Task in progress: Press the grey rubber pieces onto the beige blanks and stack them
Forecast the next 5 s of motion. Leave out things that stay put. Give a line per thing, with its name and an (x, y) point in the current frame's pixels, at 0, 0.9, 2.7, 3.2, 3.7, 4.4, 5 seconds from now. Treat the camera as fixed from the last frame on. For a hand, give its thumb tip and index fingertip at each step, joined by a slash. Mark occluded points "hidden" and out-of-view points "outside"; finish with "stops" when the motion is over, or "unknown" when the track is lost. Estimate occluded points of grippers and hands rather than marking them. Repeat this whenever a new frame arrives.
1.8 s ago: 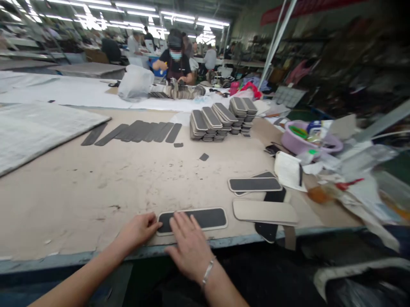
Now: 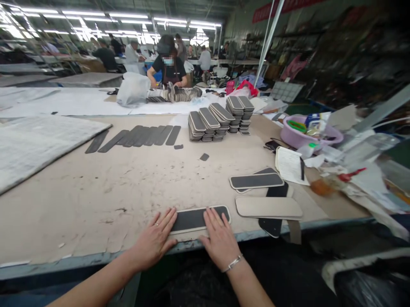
grey rubber piece on beige blank: (195, 219) (241, 173) (260, 176) stops
beige blank: (268, 206) (268, 206) hidden hidden (200, 216) (199, 211) (198, 217)
grey rubber piece: (173, 136) (173, 136) (173, 136) (173, 133) (178, 137) (190, 231) (198, 214)
left hand: (174, 238)/(178, 215) (239, 167)/(232, 170) (171, 154)/(170, 154) (174, 147)/(172, 145) (163, 145)/(164, 146) (153, 225)/(152, 229) (168, 215)/(167, 219)
right hand: (199, 238)/(204, 213) (234, 243)/(226, 234) unknown

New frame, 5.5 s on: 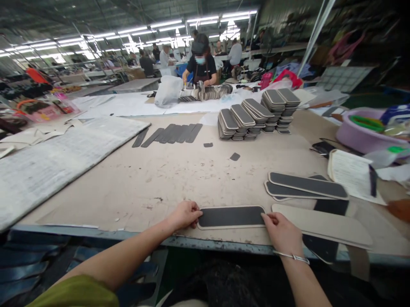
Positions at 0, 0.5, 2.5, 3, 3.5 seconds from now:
left hand: (202, 214)/(199, 215) (202, 214)/(199, 215) (209, 212)/(212, 202) unknown

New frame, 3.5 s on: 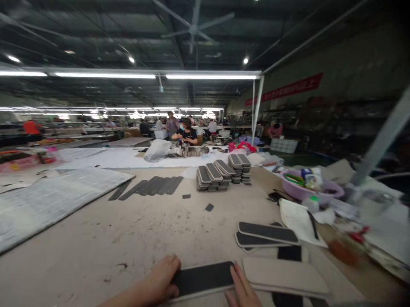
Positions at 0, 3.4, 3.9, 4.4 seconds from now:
beige blank: (204, 280) (259, 225) stops
grey rubber piece: (204, 279) (259, 224) stops
beige blank: (285, 275) (177, 281) stops
left hand: (176, 293)/(180, 274) (150, 287)/(161, 271) (176, 197)/(175, 194) (178, 193)/(176, 193)

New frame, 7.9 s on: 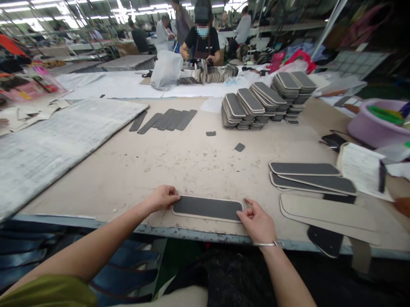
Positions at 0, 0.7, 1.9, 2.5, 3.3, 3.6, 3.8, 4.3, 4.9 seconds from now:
beige blank: (208, 208) (209, 209) (211, 210) (209, 210) (207, 210) (211, 209) (209, 210) (213, 208) (230, 218)
grey rubber piece: (208, 207) (209, 208) (210, 209) (209, 209) (207, 210) (211, 209) (209, 209) (214, 208) (232, 219)
left hand: (179, 198)/(176, 200) (180, 199)/(176, 199) (175, 216)/(180, 211) (174, 216)/(181, 210) (232, 242)/(230, 208) (194, 227)/(200, 205) (189, 226)/(195, 205) (192, 215)/(196, 206) (227, 236)/(222, 228)
right hand: (240, 211)/(244, 200) (240, 211)/(244, 200) (239, 210)/(245, 199) (183, 235)/(187, 207) (225, 228)/(231, 205) (226, 226)/(232, 203) (221, 226)/(225, 204) (233, 228)/(234, 210) (269, 233)/(266, 208)

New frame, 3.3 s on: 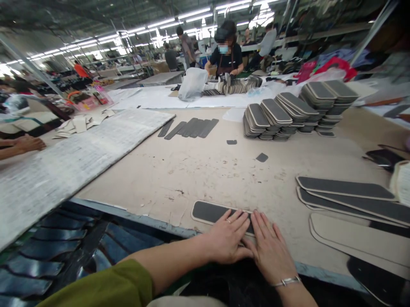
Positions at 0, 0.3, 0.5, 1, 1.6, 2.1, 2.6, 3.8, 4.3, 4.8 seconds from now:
beige blank: (224, 217) (228, 217) (226, 218) (231, 217) (248, 229) (283, 275) (312, 206) (333, 185) stops
grey rubber piece: (224, 217) (228, 216) (226, 217) (231, 216) (249, 228) (283, 274) (313, 205) (333, 184) stops
beige blank: (362, 238) (362, 238) (362, 238) (362, 238) (362, 238) (362, 238) (362, 238) (339, 232) (307, 226) (281, 220)
left hand: (252, 254)/(250, 218) (212, 232)/(218, 210) (206, 230)/(213, 210) (210, 220)/(214, 211) (248, 246)/(242, 237) (316, 304)/(293, 288) (342, 222)/(315, 213) (308, 242)/(324, 210) (220, 148)/(219, 146) (213, 140)/(210, 138)
right hand: (243, 238)/(250, 216) (245, 237)/(252, 214) (240, 236)/(245, 214) (252, 241)/(254, 221) (296, 251)/(292, 223) (376, 285)/(344, 262) outside unknown

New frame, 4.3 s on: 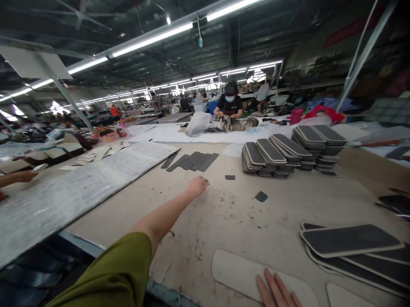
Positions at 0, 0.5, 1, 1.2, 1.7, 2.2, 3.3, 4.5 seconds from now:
beige blank: (322, 306) (287, 291) (260, 280) (259, 280) (259, 280) (259, 280) (258, 282) (261, 285)
grey rubber piece: (208, 162) (209, 160) (221, 165) (225, 215) outside (221, 299) (256, 275) (261, 281)
left hand: (215, 187)/(214, 184) (210, 176)/(207, 174) (216, 178)/(216, 178) (218, 218)/(217, 219) outside (196, 289)/(194, 286) (219, 254)/(215, 259) (211, 273)/(217, 273)

